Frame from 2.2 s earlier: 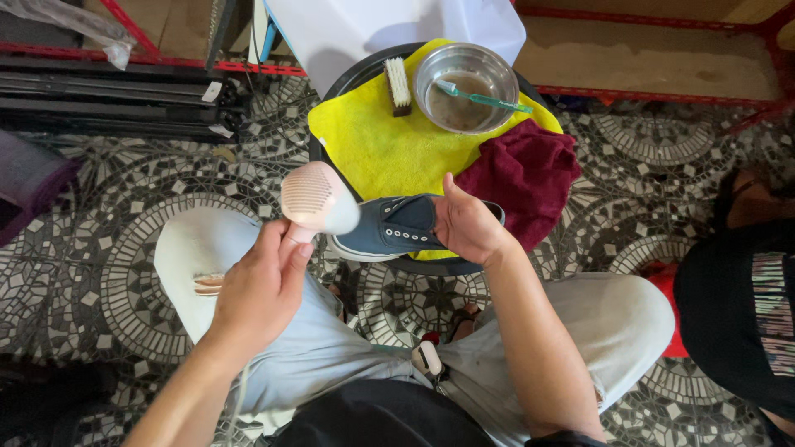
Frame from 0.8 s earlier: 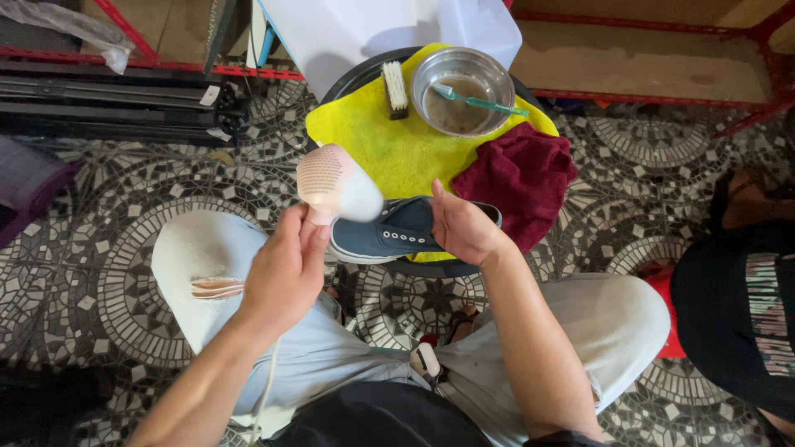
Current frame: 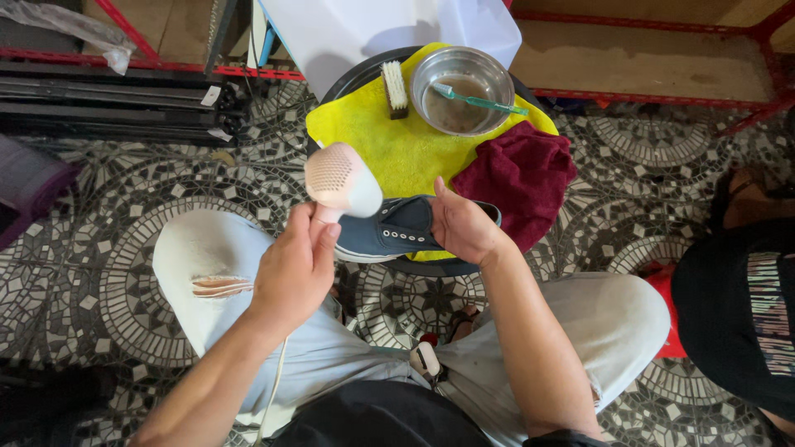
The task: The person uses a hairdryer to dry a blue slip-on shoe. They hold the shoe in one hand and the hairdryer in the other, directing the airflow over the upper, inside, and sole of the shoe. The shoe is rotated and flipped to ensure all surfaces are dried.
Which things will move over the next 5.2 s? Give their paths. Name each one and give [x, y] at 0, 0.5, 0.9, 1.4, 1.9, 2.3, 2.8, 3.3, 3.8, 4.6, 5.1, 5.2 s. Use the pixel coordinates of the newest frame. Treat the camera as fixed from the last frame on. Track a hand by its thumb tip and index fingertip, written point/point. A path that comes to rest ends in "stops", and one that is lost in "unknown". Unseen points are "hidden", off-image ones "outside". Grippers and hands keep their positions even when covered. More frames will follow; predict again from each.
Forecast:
white and pink hairdryer: [342, 185] [352, 185] [348, 180] [368, 189] [359, 187] [358, 192] [316, 201] [314, 216] [329, 216] [339, 194] [324, 173] [356, 187]
left hand: [333, 226]/[322, 215] [335, 219]/[336, 216] [332, 217]/[331, 210] [342, 220]/[349, 218] [344, 222]/[342, 216] [341, 230]/[338, 223] [311, 247]/[295, 232] [295, 258]/[287, 243] [299, 243]/[303, 239] [316, 229]/[312, 220] [316, 214]/[309, 207] [330, 219]/[334, 217]
right hand: [428, 161]/[405, 211] [433, 168]/[397, 210] [429, 160]/[405, 210] [427, 164]/[399, 205] [429, 175]/[397, 206] [428, 174]/[394, 206] [432, 178]/[396, 206] [425, 173]/[399, 207] [425, 175]/[401, 208] [416, 162]/[407, 207] [400, 181]/[417, 218] [409, 172]/[422, 217]

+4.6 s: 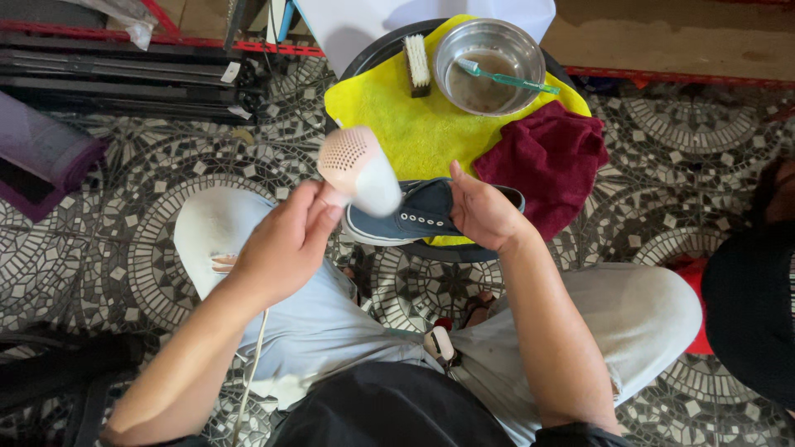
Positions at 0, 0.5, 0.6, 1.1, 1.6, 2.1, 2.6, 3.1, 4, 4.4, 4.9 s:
white and pink hairdryer: [356, 174] [342, 152] [374, 167] [384, 172] [381, 172] [371, 184] [393, 188] [402, 192] [394, 189] [402, 189] [406, 191]
left hand: [332, 210]/[329, 200] [332, 194]/[326, 187] [347, 200]/[351, 198] [356, 204]/[358, 199] [366, 216]/[358, 201] [356, 224]/[359, 220] [377, 229]/[375, 217] [391, 237]/[383, 216] [377, 232]/[371, 212] [376, 228]/[374, 205] [382, 225]/[381, 201]
right hand: [437, 142]/[426, 189] [419, 162]/[436, 201] [429, 152]/[442, 200] [467, 155]/[431, 201] [468, 146]/[448, 207] [461, 144]/[422, 197] [471, 143]/[440, 206] [475, 143]/[447, 212] [478, 138]/[440, 207] [478, 142]/[443, 204] [481, 144]/[450, 209]

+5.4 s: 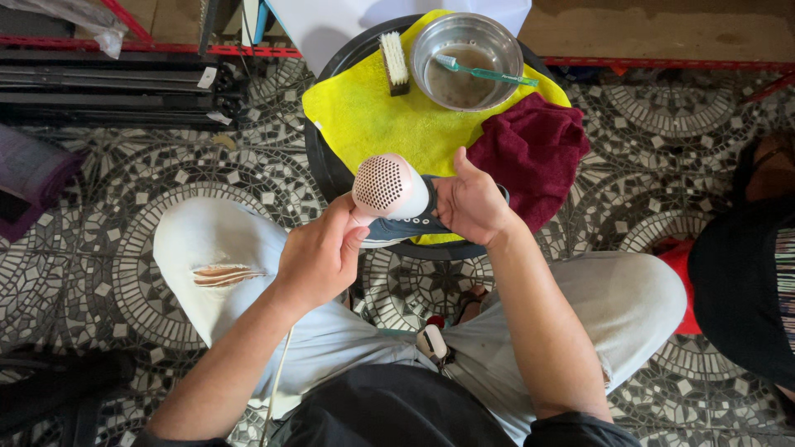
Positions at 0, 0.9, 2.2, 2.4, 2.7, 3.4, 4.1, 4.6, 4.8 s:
white and pink hairdryer: [388, 190] [372, 190] [359, 178] [358, 203] [339, 216] [352, 223] [335, 220] [366, 209] [382, 224]
blue canvas shoe: [424, 217] [420, 211] [418, 211] [420, 211] [418, 210] [418, 211] [428, 197] [429, 216] [431, 216]
left hand: [363, 227]/[359, 197] [349, 227]/[341, 208] [341, 221]/[334, 198] [336, 244]/[330, 225] [317, 264]/[313, 239] [326, 269]/[323, 247] [312, 270]/[315, 261] [344, 257]/[334, 229] [358, 267]/[350, 239]
right hand: [461, 143]/[435, 210] [463, 145]/[437, 208] [461, 137]/[430, 211] [465, 143]/[438, 207] [458, 130]/[412, 201] [419, 232]/[421, 220] [439, 180]/[476, 205] [416, 178]/[431, 211] [424, 175]/[440, 213]

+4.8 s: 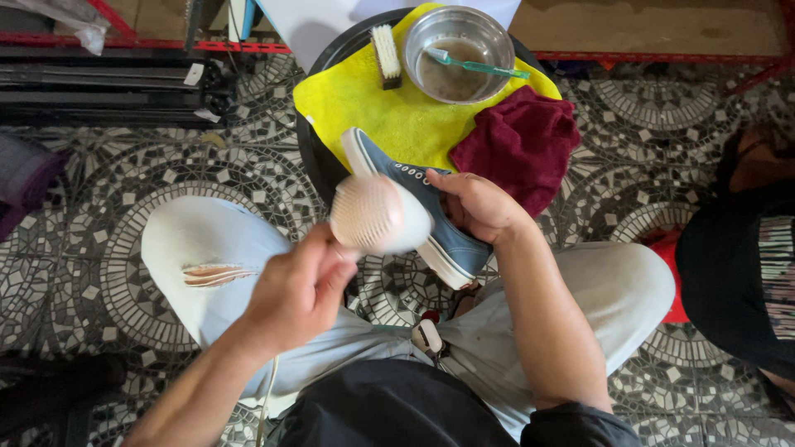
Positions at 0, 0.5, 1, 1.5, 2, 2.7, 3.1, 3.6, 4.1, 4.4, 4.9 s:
white and pink hairdryer: [378, 217] [391, 220] [390, 216] [372, 192] [336, 162] [293, 129] [295, 127] [313, 138] [337, 172] [411, 248] [412, 250]
left hand: [354, 261]/[346, 233] [364, 258]/[360, 235] [359, 254]/[360, 243] [346, 236]/[344, 224] [311, 210]/[311, 193] [281, 182]/[275, 163] [284, 181]/[283, 168] [303, 199]/[295, 179] [329, 235]/[317, 209] [375, 289]/[377, 265] [376, 293]/[379, 271]
right hand: [418, 168]/[435, 205] [439, 158]/[422, 193] [461, 141]/[418, 194] [465, 142]/[415, 197] [464, 142]/[421, 196] [440, 150]/[416, 200] [421, 176]/[418, 206] [440, 159]/[420, 197] [450, 151]/[416, 202] [453, 150]/[430, 200] [453, 149]/[428, 195]

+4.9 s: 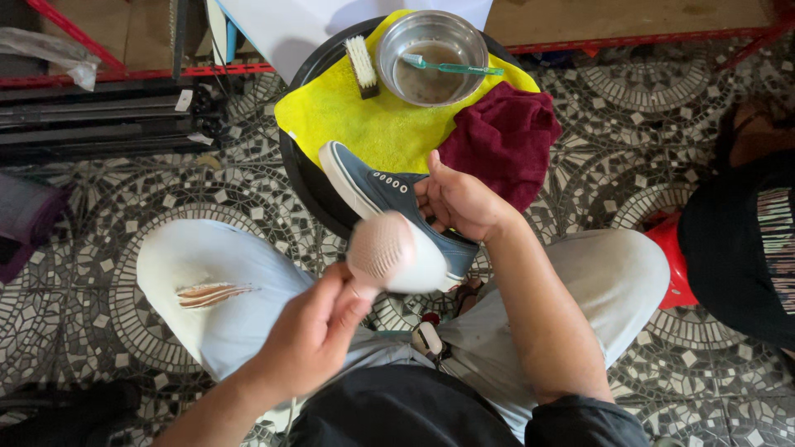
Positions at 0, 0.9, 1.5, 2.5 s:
white and pink hairdryer: [394, 255] [350, 225] [312, 200] [269, 203]
blue canvas shoe: [400, 212] [410, 213] [405, 219] [431, 213]
left hand: [361, 299]/[364, 278] [332, 279]/[333, 261] [304, 259]/[302, 244] [258, 271]/[242, 240]
right hand: [433, 151]/[412, 198] [419, 153]/[423, 193] [401, 176]/[402, 191] [425, 176]/[464, 217]

